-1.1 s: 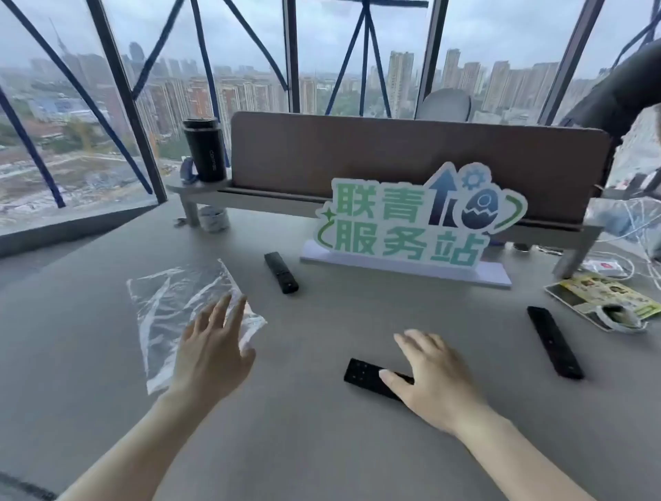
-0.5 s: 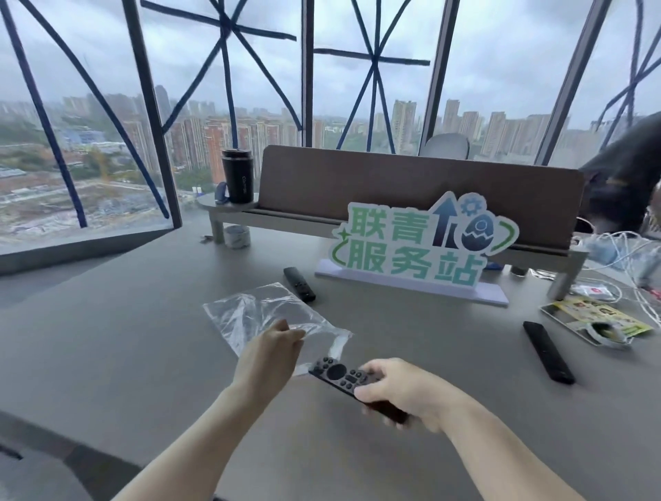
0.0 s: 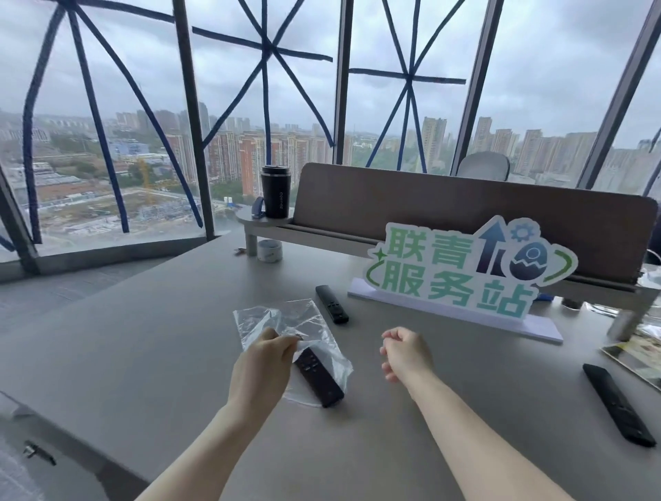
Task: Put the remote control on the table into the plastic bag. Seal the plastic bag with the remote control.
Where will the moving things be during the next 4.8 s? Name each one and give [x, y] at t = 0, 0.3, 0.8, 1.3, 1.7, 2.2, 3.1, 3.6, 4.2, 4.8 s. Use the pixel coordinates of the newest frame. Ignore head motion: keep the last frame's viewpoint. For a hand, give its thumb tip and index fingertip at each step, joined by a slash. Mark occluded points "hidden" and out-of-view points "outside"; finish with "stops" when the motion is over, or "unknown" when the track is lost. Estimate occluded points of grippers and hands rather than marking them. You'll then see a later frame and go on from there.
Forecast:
clear zip plastic bag: [294, 346] [290, 342] [296, 343] [313, 363] [381, 376] [395, 390] [368, 389] [449, 348] [498, 423] [501, 395]
black remote control: [332, 304] [329, 304] [379, 329] hidden hidden hidden hidden hidden hidden hidden
black remote control: [618, 404] [618, 404] [618, 404] [618, 404] [624, 404] [592, 392] hidden hidden hidden hidden
left hand: [292, 344]/[301, 346] [289, 337]/[296, 341] [309, 332]/[310, 348] [342, 340]/[335, 359] [446, 338]/[446, 336] [451, 350]/[455, 356] [367, 424]/[374, 397] [378, 252]/[377, 249] [450, 294]/[460, 293] [487, 250]/[501, 257]
right hand: [394, 343]/[382, 343] [330, 305]/[349, 314] [403, 331]/[404, 356] [381, 397]/[377, 424] [608, 405]/[628, 401] [611, 413]/[612, 421] [465, 393]/[450, 399] [538, 252]/[528, 258] [481, 299]/[475, 272] [510, 249]/[508, 257]

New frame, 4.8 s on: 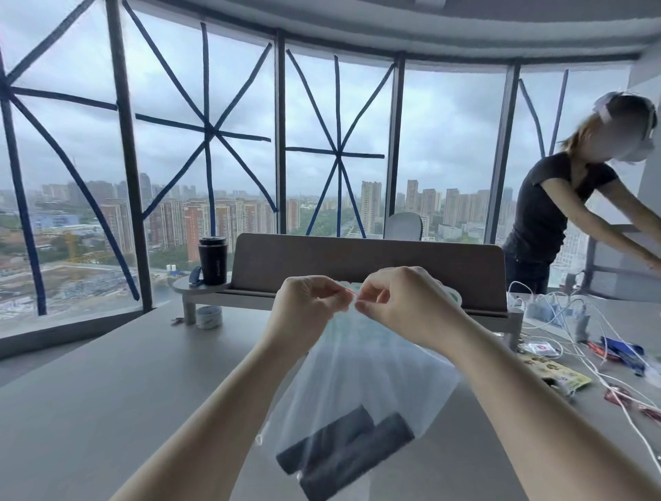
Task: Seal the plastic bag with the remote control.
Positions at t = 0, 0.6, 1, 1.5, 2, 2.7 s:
clear zip plastic bag: [356, 398] [358, 399] [329, 389] [295, 373] [240, 328] [205, 367]
left hand: [348, 296]/[354, 300] [342, 297]/[347, 308] [300, 287]/[305, 295] [253, 288]/[259, 288] [192, 279]/[200, 274] [151, 361]/[158, 357]
right hand: [357, 294]/[360, 300] [354, 297]/[359, 308] [366, 307]/[369, 318] [365, 315]/[372, 327] [275, 262]/[290, 269] [229, 368]/[233, 371]

